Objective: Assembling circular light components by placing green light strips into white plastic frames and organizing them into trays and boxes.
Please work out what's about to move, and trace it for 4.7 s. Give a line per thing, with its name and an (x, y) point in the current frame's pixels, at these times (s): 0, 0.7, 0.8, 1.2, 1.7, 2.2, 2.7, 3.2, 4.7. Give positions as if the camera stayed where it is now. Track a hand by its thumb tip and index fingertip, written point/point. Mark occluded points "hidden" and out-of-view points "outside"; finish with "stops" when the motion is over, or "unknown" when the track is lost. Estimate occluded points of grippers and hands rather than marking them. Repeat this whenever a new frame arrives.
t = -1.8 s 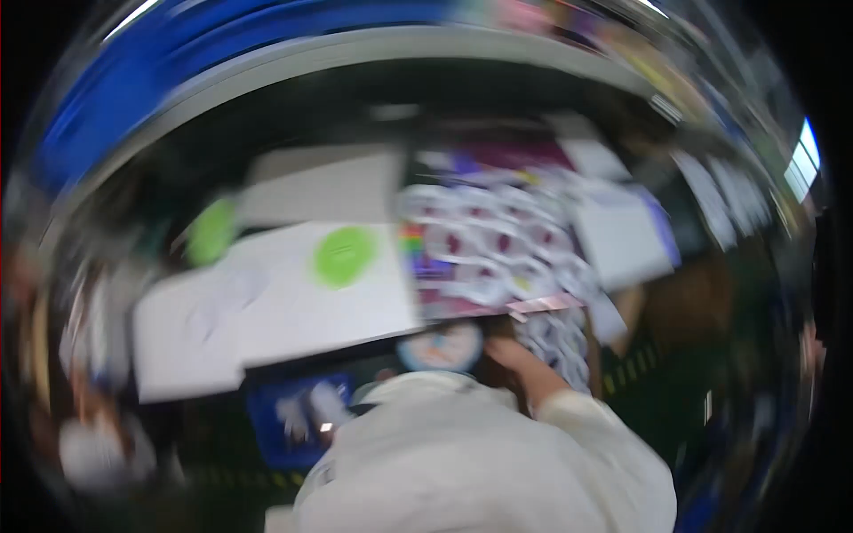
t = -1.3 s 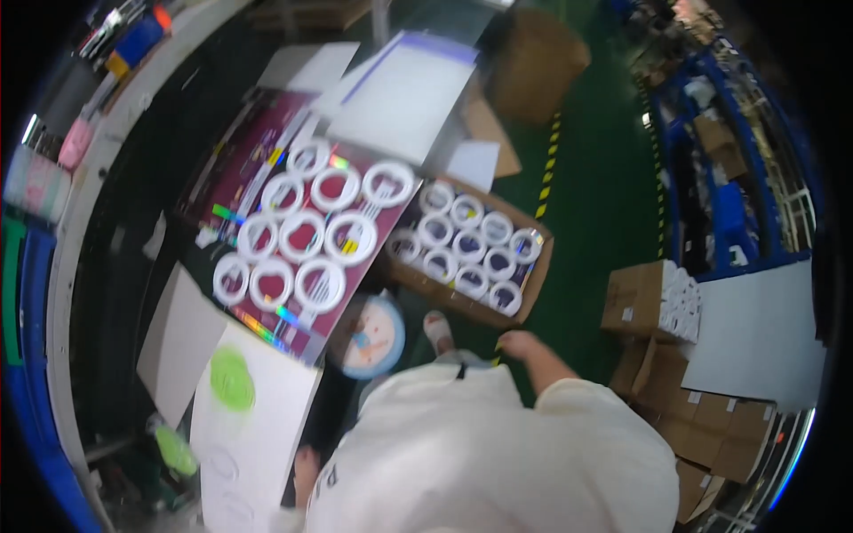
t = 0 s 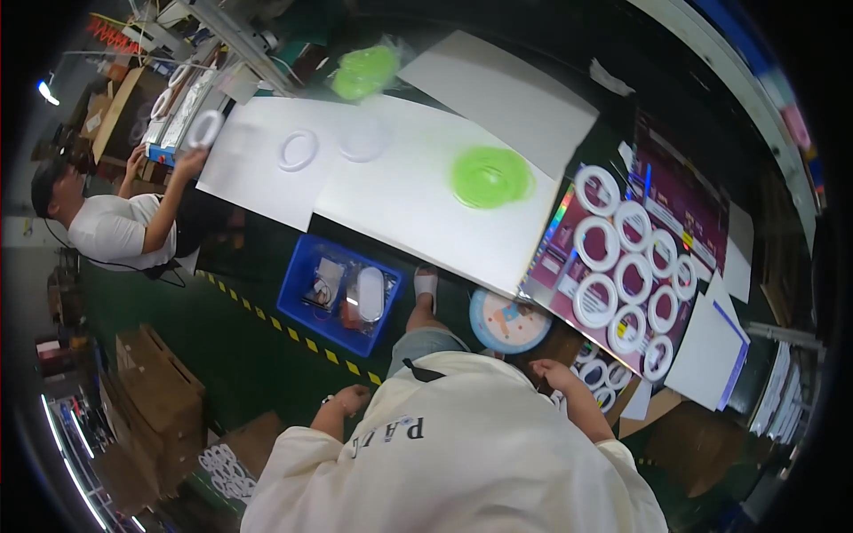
white plastic ring frame: (361, 136) (361, 136) (361, 136) (412, 186) (429, 187) (424, 198) (424, 198) (424, 198) (413, 195)
green light strip: hidden hidden hidden hidden (459, 170) (431, 173) (409, 182) (391, 188) hidden
left hand: (368, 390)/(365, 385) (373, 152)/(381, 141) (392, 146)/(398, 132) (408, 198)/(410, 181) (445, 172)/(452, 159) (390, 144)/(400, 145) (396, 183)/(399, 185) (376, 190)/(377, 192) (402, 180)/(396, 165)
right hand: (530, 364)/(527, 362) (489, 211)/(493, 203) (489, 198)/(494, 192) (494, 178)/(500, 170) (467, 174)/(472, 172) (466, 195)/(469, 195) (416, 188)/(422, 189) (400, 191)/(403, 191) (412, 167)/(422, 163)

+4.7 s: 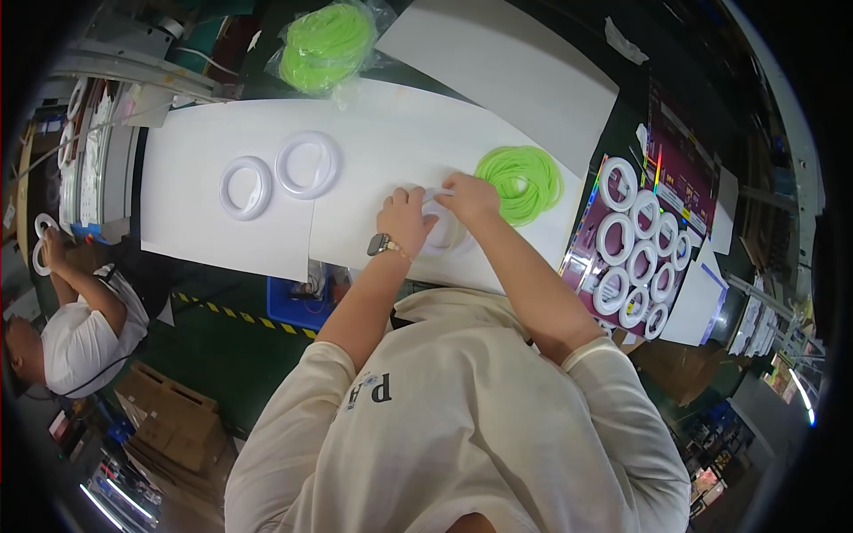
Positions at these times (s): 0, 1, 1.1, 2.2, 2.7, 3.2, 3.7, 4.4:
white plastic ring frame: (437, 223) (447, 255) (453, 250) (501, 230) (517, 256) (592, 277) (603, 282) (616, 284)
green light strip: hidden (452, 257) (458, 257) (509, 239) (522, 259) hidden hidden hidden
left hand: (430, 218)/(418, 199) (434, 243)/(439, 229) (434, 240)/(442, 222) (492, 284)/(477, 236) (505, 243)/(510, 243) (485, 244)/(481, 237) (475, 262)/(469, 255) (581, 288)/(571, 279)
right hand: (440, 198)/(448, 188) (480, 240)/(472, 209) (495, 248)/(485, 214) (523, 283)/(560, 218) (547, 261)/(538, 253) (588, 302)/(594, 296) (573, 304)/(594, 287) (615, 356)/(628, 355)

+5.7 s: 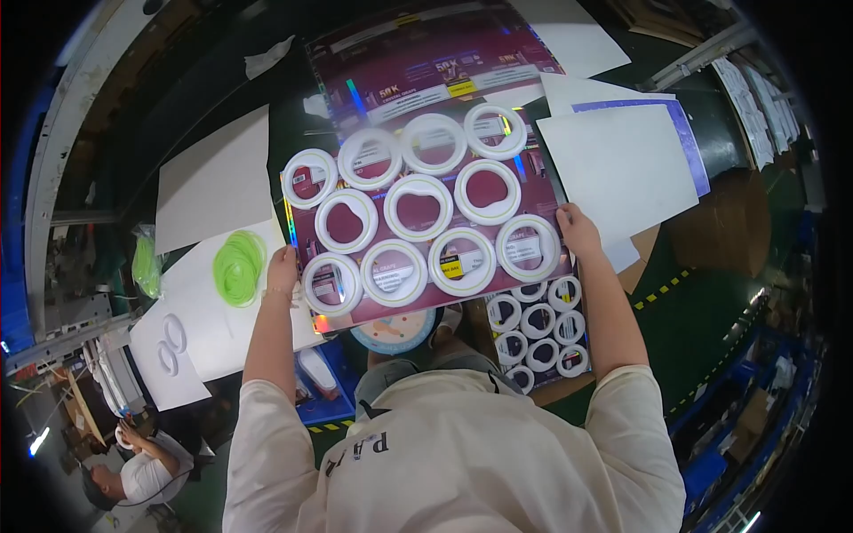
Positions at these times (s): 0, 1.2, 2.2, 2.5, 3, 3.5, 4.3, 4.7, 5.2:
white plastic ring frame: (309, 177) (316, 172) (314, 188) (315, 190) (318, 198) (317, 196) (316, 183) stops
white plastic ring frame: (369, 159) (373, 162) (373, 162) (373, 162) (374, 173) stops
white plastic ring frame: (433, 144) (433, 146) (433, 146) (433, 146) (437, 156) (441, 155) stops
white plastic ring frame: (494, 131) (496, 130) (494, 129) (495, 135) (493, 142) (499, 142) (505, 148) stops
white plastic ring frame: (418, 207) (418, 208) (418, 208) (418, 208) (420, 217) stops
white plastic ring frame: (488, 192) (485, 193) (485, 193) (485, 196) (483, 201) (489, 203) (489, 210) stops
white plastic ring frame: (528, 248) (524, 240) (524, 240) (524, 240) (527, 247) (537, 249) (530, 271) (528, 272) (530, 283)
left hand: (294, 243)/(298, 246) (331, 190)/(326, 176) (334, 200)/(324, 184) (368, 213)/(350, 182) (317, 226)/(294, 210) (300, 254)/(304, 257) (298, 247)/(294, 238) stops
right hand: (563, 213)/(566, 211) (463, 177)/(457, 154) (461, 177)/(456, 153) (463, 183)/(457, 158) (529, 179)/(537, 162) (553, 186)/(561, 185) (551, 207)/(554, 199) stops

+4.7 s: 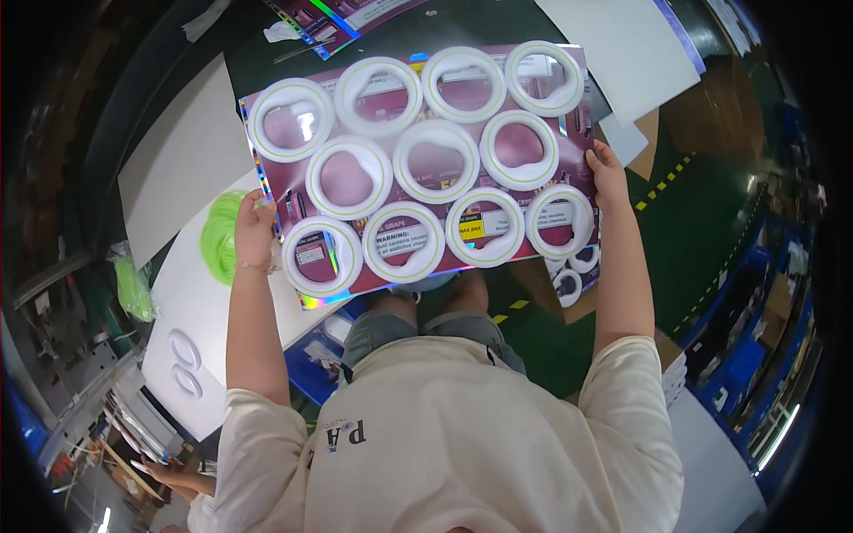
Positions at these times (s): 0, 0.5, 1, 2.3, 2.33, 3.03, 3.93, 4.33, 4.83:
white plastic ring frame: (321, 256) (327, 258) (364, 242) (390, 253) (387, 253) (393, 254) (392, 245) (394, 239) (418, 233)
purple printed sheet: (429, 171) (436, 171) (456, 165) (456, 169) (453, 167) (460, 168) (464, 168) (461, 169) (474, 153)
white plastic ring frame: (291, 120) (310, 126) (364, 116) (357, 129) (352, 130) (356, 134) (388, 131) (388, 132) (423, 121)
white plastic ring frame: (378, 97) (385, 96) (417, 99) (419, 106) (415, 107) (425, 108) (441, 112) (445, 113) (480, 115)
white plastic ring frame: (462, 85) (472, 87) (490, 95) (485, 88) (482, 87) (492, 91) (507, 89) (510, 90) (541, 101)
white plastic ring frame: (544, 79) (559, 91) (570, 97) (558, 79) (556, 77) (563, 84) (569, 88) (562, 90) (521, 106)
white plastic ring frame: (348, 177) (357, 179) (395, 172) (405, 180) (402, 180) (410, 182) (414, 178) (415, 179) (437, 177)
white plastic ring frame: (436, 161) (442, 163) (466, 161) (474, 159) (472, 158) (480, 162) (479, 149) (478, 146) (503, 148)
white plastic ring frame: (520, 149) (524, 153) (533, 151) (537, 147) (535, 146) (542, 149) (522, 137) (512, 139) (471, 178)
white plastic ring frame: (403, 241) (410, 244) (440, 229) (457, 228) (454, 228) (462, 231) (459, 221) (456, 216) (476, 218)
white plastic ring frame: (484, 227) (489, 228) (506, 218) (519, 213) (518, 212) (524, 213) (517, 204) (508, 202) (520, 208)
white plastic ring frame: (558, 221) (559, 233) (569, 240) hidden hidden hidden hidden hidden hidden
left hand: (272, 201)/(268, 193) (276, 199)/(270, 189) (304, 189)/(300, 180) (316, 216)/(311, 208) (315, 217)/(311, 208) (324, 215)/(320, 207) (300, 217)/(293, 211) (293, 210)/(276, 203) (547, 223)/(517, 187)
right hand: (586, 150)/(585, 141) (589, 151)/(589, 143) (590, 150)/(589, 141) (582, 143)/(580, 134) (581, 143)/(580, 135) (585, 147)/(583, 138) (578, 148)/(576, 138) (568, 148)/(560, 141) (546, 176)/(539, 166)

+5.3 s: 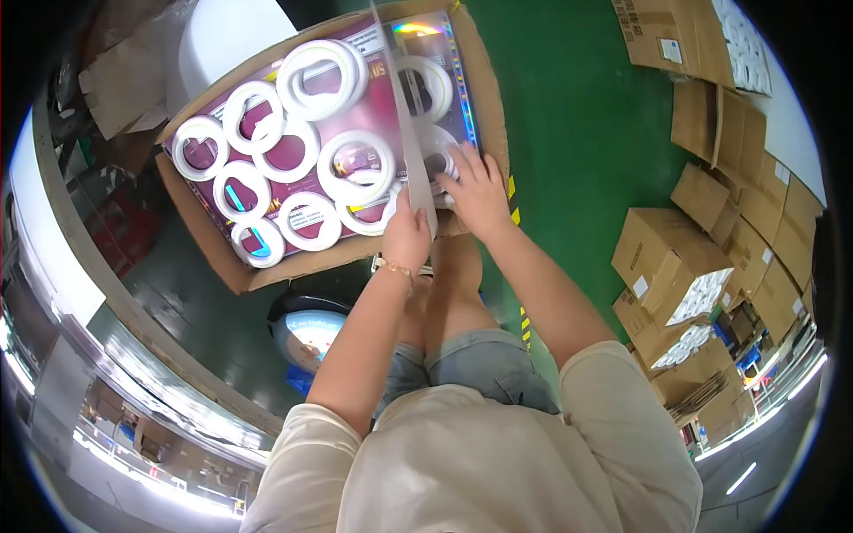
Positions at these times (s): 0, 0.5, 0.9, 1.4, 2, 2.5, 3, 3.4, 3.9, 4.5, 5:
purple printed sheet: (309, 149) (333, 148) (344, 152) stops
white plastic ring frame: (253, 116) (253, 116) (253, 116) (253, 116) (253, 116) (253, 116) (285, 120) (312, 99) (310, 104) (347, 89) (298, 103)
white plastic ring frame: (317, 79) (317, 79) (317, 79) (317, 79) (341, 112) (399, 145) stops
white plastic ring frame: (329, 83) (329, 83) (329, 83) (329, 83) (329, 83) (329, 83) (346, 81) (418, 66) (401, 67) (401, 67) (436, 62)
white plastic ring frame: (241, 191) (241, 191) (241, 191) (241, 191) (241, 191) (241, 191) (241, 191) (241, 191) (241, 191) (240, 206) (234, 208)
white plastic ring frame: (285, 147) (285, 147) (285, 147) (285, 147) (285, 147) (285, 147) (285, 147) (285, 147) (315, 167) (315, 178) (309, 170)
white plastic ring frame: (356, 167) (356, 167) (373, 169) (448, 109) (451, 120) stops
white plastic ring frame: (437, 163) (548, 184) (454, 189) (450, 192) (446, 198) stops
left hand: (422, 210)/(408, 181) (463, 211)/(447, 189) (381, 203)/(383, 183) (448, 148)/(443, 117) (390, 159)/(397, 139) (406, 177)/(414, 158) (319, 149)/(308, 125) (357, 117)/(345, 96) (355, 150)/(289, 123) (316, 182)/(306, 146) (359, 147)/(340, 135)
right hand: (458, 187)/(451, 172) (575, 196)/(575, 179) (479, 173)/(473, 146) (488, 172)/(490, 133) (485, 172)/(480, 138) (487, 180)/(478, 148) (413, 101)/(390, 88) (467, 89)/(458, 70) (458, 126)/(430, 101) (398, 108)/(368, 103) (483, 85)/(463, 62)

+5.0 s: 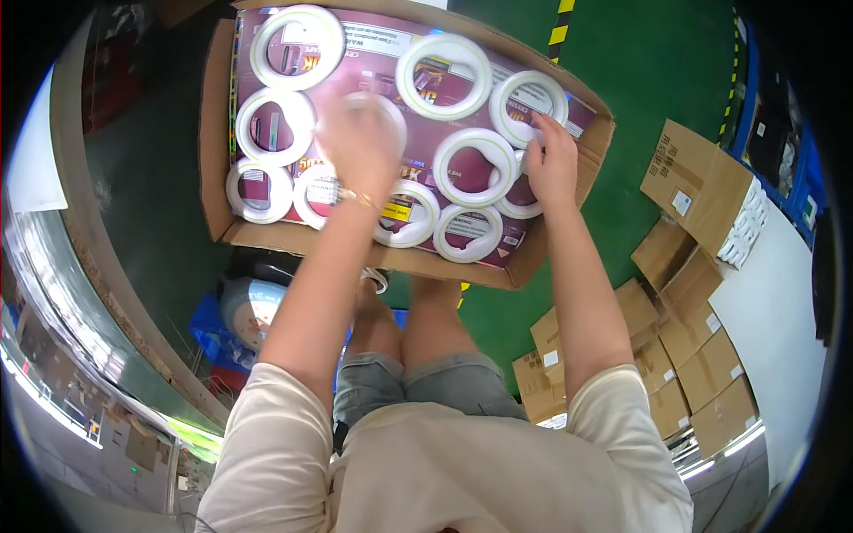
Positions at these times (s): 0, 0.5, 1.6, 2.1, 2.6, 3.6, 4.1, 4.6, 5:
white plastic ring frame: (475, 167) (441, 131) (432, 145) stops
white plastic ring frame: (528, 108) (536, 109) (491, 79) (491, 79) (491, 79) (509, 91) (503, 83) stops
white plastic ring frame: (364, 133) (340, 134) stops
white plastic ring frame: (520, 185) (520, 185) (512, 175) (499, 161) (507, 162) (516, 167) (515, 156) (517, 147) (517, 147)
white plastic ring frame: (468, 231) (468, 231) (467, 227) (490, 228) (490, 231) (490, 231) (490, 231) (487, 214) (476, 202)
left hand: (388, 130)/(377, 107) (415, 176)/(434, 158) (465, 281)/(467, 244) (496, 273)/(488, 245) (406, 197)/(413, 159) (344, 191)/(315, 153) (310, 289)/(298, 255) (153, 332)/(98, 342) (148, 287)/(113, 270)
right hand: (531, 140)/(528, 113) (554, 146)/(535, 121) (509, 169)/(515, 156) (498, 175)/(498, 155) (498, 188)/(501, 157) (526, 137)/(524, 107) (505, 192)/(509, 168) (489, 221)/(494, 200) (462, 217)/(471, 195)

